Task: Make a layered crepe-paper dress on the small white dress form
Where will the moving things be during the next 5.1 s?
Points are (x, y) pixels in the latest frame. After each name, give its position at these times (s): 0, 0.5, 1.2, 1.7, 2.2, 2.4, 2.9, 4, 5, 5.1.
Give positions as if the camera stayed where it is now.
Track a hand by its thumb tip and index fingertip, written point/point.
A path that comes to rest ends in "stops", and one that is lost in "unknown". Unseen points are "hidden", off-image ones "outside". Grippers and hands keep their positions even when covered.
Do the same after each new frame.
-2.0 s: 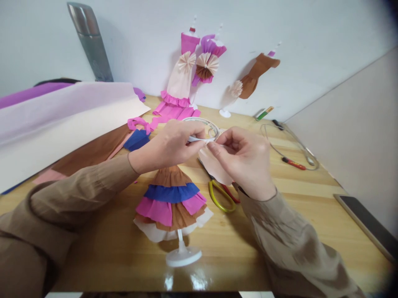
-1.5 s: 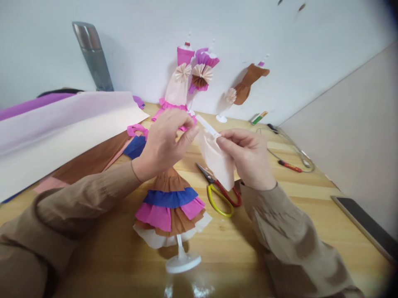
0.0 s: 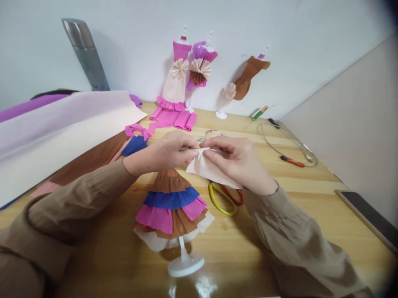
white tape roll: (190, 142) (193, 135) (193, 134) (193, 134) (192, 134) (192, 135) (191, 131) (189, 125) (192, 133) (193, 133)
cream crepe paper piece: (207, 166) (206, 157) (203, 156) (203, 156) (203, 158) (202, 159) (208, 162) (209, 150) (207, 160) (207, 160)
left hand: (196, 152)/(189, 163) (195, 147)/(186, 157) (197, 145)/(186, 156) (199, 144)/(193, 155) (199, 143)/(194, 154) (198, 143)/(192, 155) (196, 142)/(190, 152) (193, 140)/(185, 150) (197, 143)/(180, 154) (198, 144)/(181, 155)
right hand: (206, 151)/(200, 149) (206, 146)/(211, 139) (208, 149)/(210, 150) (207, 147)/(207, 153) (207, 148)/(205, 153) (206, 149)/(204, 153) (206, 148)/(203, 151) (218, 142)/(211, 148) (209, 148)/(209, 155) (210, 147)/(211, 154)

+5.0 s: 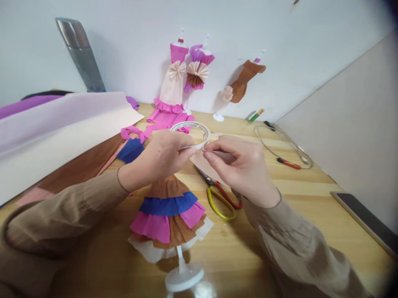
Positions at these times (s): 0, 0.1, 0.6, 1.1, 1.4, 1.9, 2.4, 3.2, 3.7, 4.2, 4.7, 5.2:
white tape roll: (190, 136) (191, 136) (193, 137) (191, 139) (190, 138) (189, 138) (189, 137) (189, 139) (190, 139) (207, 124) (217, 115) (213, 116)
cream crepe paper piece: (205, 164) (206, 164) (207, 164) (204, 167) (203, 165) (204, 166) (204, 167) (205, 170) (205, 168) (215, 156) stops
left hand: (194, 147)/(177, 158) (196, 147)/(179, 159) (197, 151)/(185, 163) (195, 153)/(180, 161) (192, 151)/(179, 159) (192, 150)/(184, 159) (193, 149)/(181, 159) (193, 152)/(179, 160) (195, 154)/(188, 162) (196, 138)/(188, 134) (203, 162)/(194, 163) (199, 150)/(193, 157)
right hand: (208, 152)/(207, 159) (208, 151)/(209, 158) (207, 151)/(218, 158) (209, 155)/(211, 162) (214, 154)/(213, 159) (205, 155)/(208, 163) (204, 154)/(207, 161) (204, 156)/(206, 162) (202, 154)/(207, 151) (216, 140)/(219, 138) (226, 135)/(230, 132) (224, 135)/(228, 132)

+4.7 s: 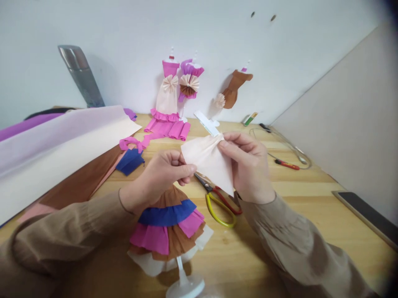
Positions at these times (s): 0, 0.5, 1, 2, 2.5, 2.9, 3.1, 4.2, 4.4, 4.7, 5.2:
white tape roll: (207, 125) (204, 126) (189, 153) (182, 147) (183, 148) (183, 146) (182, 147) (186, 150) stops
cream crepe paper piece: (210, 160) (211, 163) (201, 179) (199, 173) (197, 175) (197, 173) (197, 174) (201, 178) (201, 181) (200, 181) (198, 176)
left hand: (197, 170)/(189, 172) (193, 159)/(188, 165) (192, 165)/(186, 174) (188, 160)/(173, 177) (188, 161)/(173, 176) (187, 160)/(177, 175) (187, 160)/(177, 174) (188, 164)/(173, 178) (188, 168)/(172, 180) (186, 166)/(174, 178) (186, 165)/(173, 176)
right hand: (217, 143)/(220, 140) (215, 143)/(219, 140) (199, 164)/(195, 162) (209, 160)/(206, 167) (204, 161)/(201, 170) (204, 162)/(202, 169) (202, 163)/(199, 171) (204, 162)/(210, 169) (204, 166)/(209, 174) (204, 163)/(209, 171) (212, 163)/(207, 163)

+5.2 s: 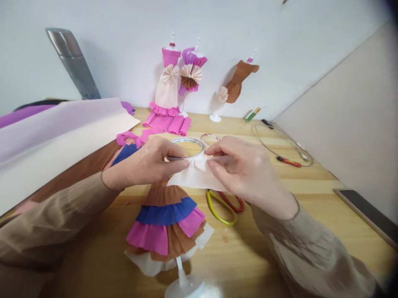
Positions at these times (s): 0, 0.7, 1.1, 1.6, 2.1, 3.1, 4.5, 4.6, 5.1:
white tape roll: (186, 148) (186, 148) (187, 148) (188, 148) (189, 151) (206, 119) (193, 141) (191, 145) (184, 145)
cream crepe paper piece: (199, 174) (199, 175) (199, 175) (199, 174) (203, 178) (208, 153) (193, 165) (194, 170) (195, 169)
left hand: (186, 161)/(173, 173) (187, 161)/(174, 173) (187, 161)/(174, 174) (189, 162)/(176, 176) (188, 166)/(174, 178) (194, 167)/(187, 177) (171, 137)/(182, 129) (186, 147)/(193, 144) (185, 156)/(176, 168)
right hand: (215, 159)/(210, 160) (205, 160)/(209, 169) (206, 160)/(207, 168) (204, 161)/(209, 168) (199, 162)/(216, 166) (212, 140)/(214, 145) (201, 152)/(203, 155) (197, 159)/(198, 161) (205, 160)/(203, 147)

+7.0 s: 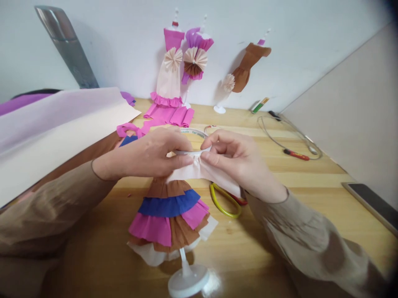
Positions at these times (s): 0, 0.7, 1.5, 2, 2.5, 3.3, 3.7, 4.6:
white tape roll: (191, 141) (187, 132) (191, 133) (191, 132) (189, 130) (193, 132) (193, 134) (197, 131)
cream crepe paper piece: (203, 170) (199, 159) (201, 161) (202, 161) (200, 155) (209, 162) (212, 164) (196, 170)
left hand: (194, 158)/(178, 166) (186, 147)/(183, 154) (189, 149)/(185, 162) (191, 150)/(188, 161) (189, 148)/(185, 158) (194, 151)/(187, 163) (195, 154)/(192, 162) (202, 152)/(194, 159)
right hand: (200, 156)/(206, 153) (205, 152)/(214, 140) (206, 154)/(208, 162) (204, 153)/(207, 160) (208, 151)/(211, 158) (203, 152)/(205, 162) (202, 151)/(201, 160) (209, 177)/(200, 169)

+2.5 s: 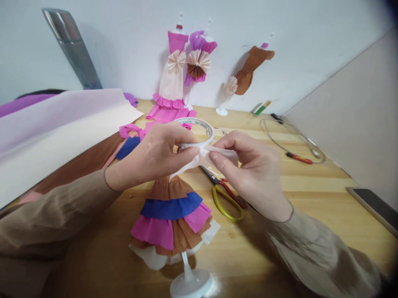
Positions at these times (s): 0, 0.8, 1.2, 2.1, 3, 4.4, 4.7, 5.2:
white tape roll: (193, 132) (197, 134) (197, 136) (202, 133) (204, 143) (206, 147) (209, 146) (197, 130)
cream crepe paper piece: (203, 157) (213, 164) (216, 167) (200, 173) (215, 187) (227, 201) (235, 204) (218, 172)
left hand: (193, 150)/(189, 160) (198, 153)/(191, 165) (198, 156)/(195, 164) (206, 155)/(198, 161) (207, 171)/(188, 183) (215, 177)/(190, 189) (217, 178)/(196, 188) (208, 156)/(190, 174)
right hand: (211, 154)/(215, 160) (206, 154)/(209, 165) (205, 153)/(205, 162) (214, 180)/(205, 172) (223, 168)/(216, 170) (229, 174)/(224, 177) (236, 169)/(227, 173) (221, 157)/(220, 161)

